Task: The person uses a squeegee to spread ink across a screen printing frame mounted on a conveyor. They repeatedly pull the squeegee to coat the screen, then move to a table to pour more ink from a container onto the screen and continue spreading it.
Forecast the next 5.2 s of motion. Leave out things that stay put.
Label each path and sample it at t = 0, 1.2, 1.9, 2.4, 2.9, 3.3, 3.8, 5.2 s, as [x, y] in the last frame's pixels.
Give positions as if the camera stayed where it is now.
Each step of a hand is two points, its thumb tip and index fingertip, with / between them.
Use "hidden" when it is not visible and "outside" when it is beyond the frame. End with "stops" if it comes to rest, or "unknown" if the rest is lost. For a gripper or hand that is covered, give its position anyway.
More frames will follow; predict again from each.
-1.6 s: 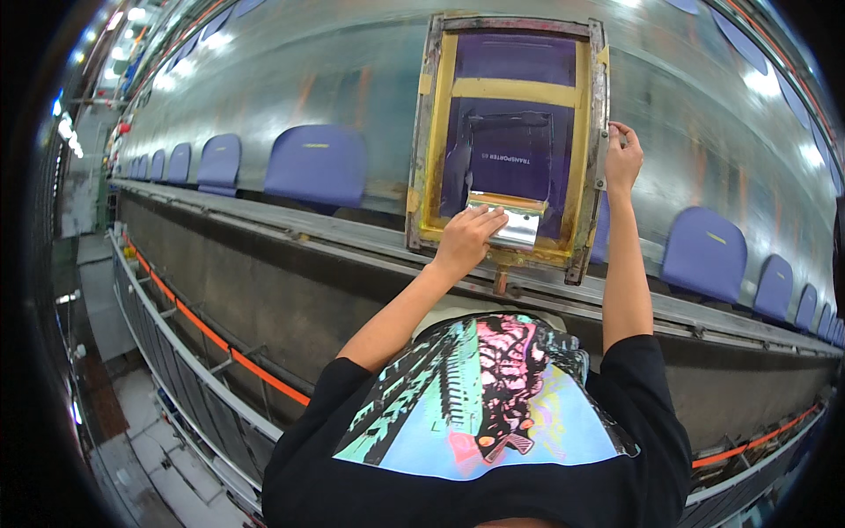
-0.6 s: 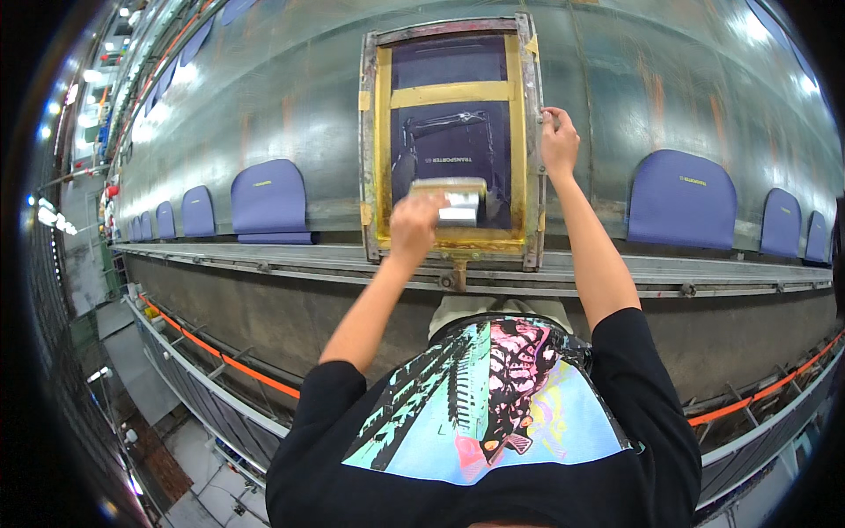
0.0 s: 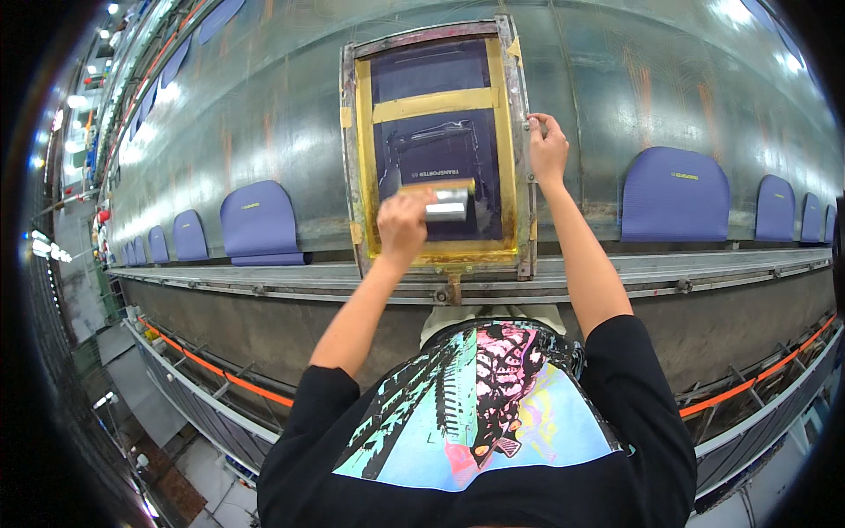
screen printing frame with yellow tape: [437, 148] [277, 183] [260, 184] [258, 185] [261, 184] [257, 182] [238, 185] [248, 180]
metal-handled squeegee: [438, 199] [288, 246] [259, 232] [259, 227] [263, 212] [260, 243] [249, 242] [242, 201]
left hand: [418, 203]/[432, 194] [285, 259]/[286, 243] [246, 245]/[252, 232] [248, 237]/[254, 227] [254, 222]/[259, 212] [259, 256]/[256, 241] [248, 258]/[247, 240] [235, 208]/[239, 198]
right hand: [535, 117]/[533, 117] [329, 143]/[333, 142] [300, 152]/[303, 151] [303, 152]/[309, 150] [305, 150]/[310, 148] [287, 137]/[294, 133] [274, 150]/[279, 147] [286, 145]/[293, 143]

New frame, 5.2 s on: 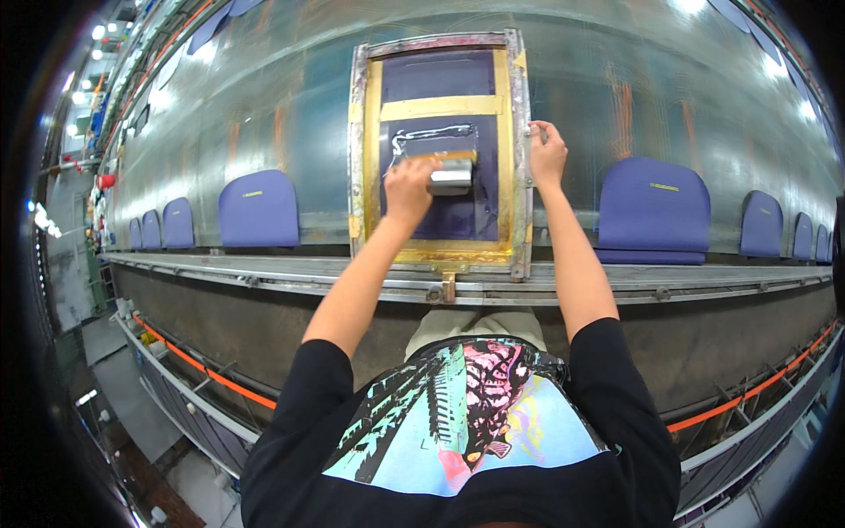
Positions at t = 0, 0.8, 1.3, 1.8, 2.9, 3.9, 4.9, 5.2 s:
screen printing frame with yellow tape: [440, 149] [433, 147] [435, 152] [438, 147] [371, 138] [276, 176] [288, 174] [291, 171]
metal-handled squeegee: [441, 173] [440, 227] [433, 258] [438, 183] [370, 229] [260, 225] [271, 174] [277, 209]
left hand: [421, 180]/[438, 167] [427, 246]/[440, 224] [414, 273]/[434, 256] [416, 195]/[434, 178] [359, 245]/[365, 232] [256, 241]/[253, 224] [265, 183]/[269, 173] [269, 213]/[274, 206]
right hand: [535, 126]/[534, 126] [533, 122]/[531, 120] [538, 127]/[537, 124] [540, 125]/[538, 125] [455, 110]/[457, 108] [325, 143]/[328, 140] [337, 144]/[341, 142] [341, 142]/[346, 140]

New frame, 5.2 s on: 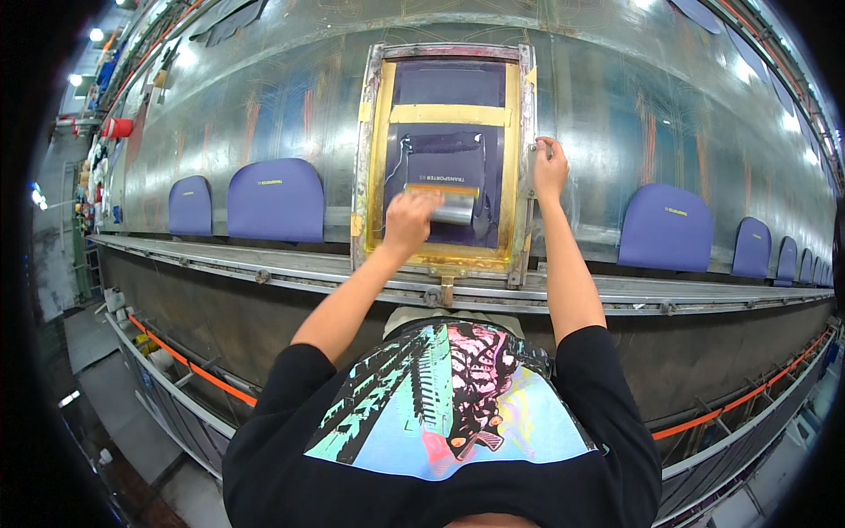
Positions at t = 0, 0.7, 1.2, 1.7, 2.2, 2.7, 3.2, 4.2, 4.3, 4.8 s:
screen printing frame with yellow tape: [446, 158] [435, 156] [300, 162] [303, 167] [302, 168] [312, 168] [298, 170] stops
metal-handled squeegee: [442, 205] [430, 225] [296, 226] [294, 176] [291, 184] [295, 225] [302, 227] [300, 210] stops
left hand: [426, 209]/[440, 199] [414, 243]/[431, 225] [288, 245]/[294, 228] [279, 186]/[290, 172] [279, 189]/[286, 177] [287, 234]/[293, 221] [294, 241]/[300, 225] [290, 218]/[299, 209] [288, 214]/[296, 207] [286, 212]/[294, 205]
right hand: [541, 141]/[540, 140] [533, 121]/[533, 120] [371, 138]/[374, 137] [371, 141]/[374, 139] [371, 140]/[374, 139] [377, 132]/[381, 130] [361, 144]/[363, 142] [368, 149]/[370, 146] stops

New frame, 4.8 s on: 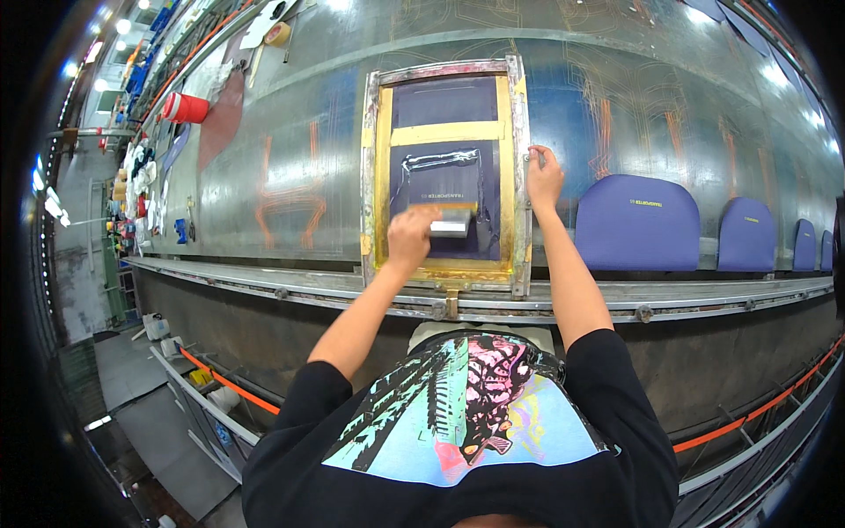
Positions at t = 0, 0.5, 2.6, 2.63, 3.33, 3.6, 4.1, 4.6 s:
screen printing frame with yellow tape: [446, 176] [443, 181] [420, 162] [415, 161] [305, 189] [254, 245] [196, 313] [216, 242]
metal-handled squeegee: [441, 220] [446, 247] [377, 214] [375, 213] [253, 284] [252, 336] [239, 381] [213, 292]
left hand: [424, 226]/[439, 216] [427, 253]/[441, 241] [346, 219]/[368, 217] [343, 218]/[368, 215] [237, 305]/[268, 278] [237, 357]/[255, 338] [222, 400]/[236, 388] [203, 299]/[216, 291]
right hand: [535, 150]/[534, 149] [533, 149]/[533, 146] [547, 110]/[548, 101] [547, 107]/[549, 97] [492, 47]/[496, 33] [338, 81]/[333, 74] [184, 208]/[184, 209] [233, 155]/[239, 154]

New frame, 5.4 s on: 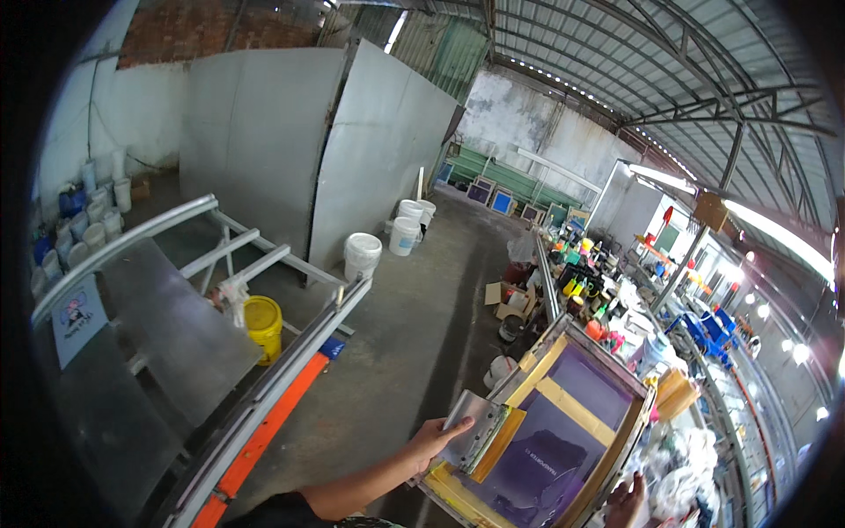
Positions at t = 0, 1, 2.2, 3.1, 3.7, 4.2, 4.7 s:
screen printing frame with yellow tape: [548, 442] [522, 271] [483, 202] [486, 199] [512, 208] [540, 236] [545, 248]
metal-handled squeegee: [479, 434] [484, 262] [459, 201] [463, 190] [497, 198] [537, 223] [545, 236]
left hand: [473, 420]/[471, 430] [479, 252]/[479, 265] [456, 196]/[457, 202] [462, 183]/[459, 188] [496, 192]/[494, 197] [539, 219]/[538, 225] [548, 233]/[546, 239]
right hand: [645, 477]/[635, 474] [579, 293]/[574, 297] [511, 205]/[509, 206] [505, 193]/[504, 193] [526, 206]/[526, 208] [547, 237]/[547, 239] [545, 241]/[544, 244]

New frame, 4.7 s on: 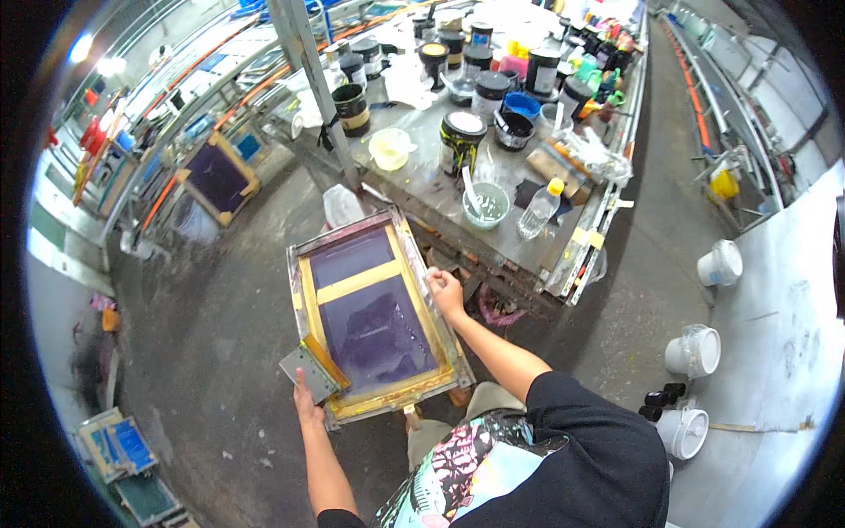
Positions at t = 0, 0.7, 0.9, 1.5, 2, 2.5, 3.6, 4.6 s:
screen printing frame with yellow tape: [371, 314] [387, 292] [383, 294] [376, 294] stops
metal-handled squeegee: [314, 370] [331, 328] [326, 323] [343, 305] [375, 292] [436, 292] [549, 277] [378, 289]
clear cup of pale ink with spatula: [389, 148] [389, 148] [389, 148] [389, 148] [389, 148] [389, 148] [391, 150] [314, 317]
left hand: [298, 370]/[307, 366] [314, 326]/[326, 328] [311, 322]/[318, 322] [346, 319]/[347, 312] [276, 322]/[312, 307] [250, 331]/[258, 345] [405, 169]/[366, 165] [342, 334]/[302, 311]
right hand: [428, 276]/[432, 277] [458, 317]/[461, 311] [466, 348]/[469, 343] [356, 346]/[350, 320] [378, 312]/[389, 296] [455, 299]/[450, 295] [568, 284]/[564, 277] [401, 293]/[387, 293]

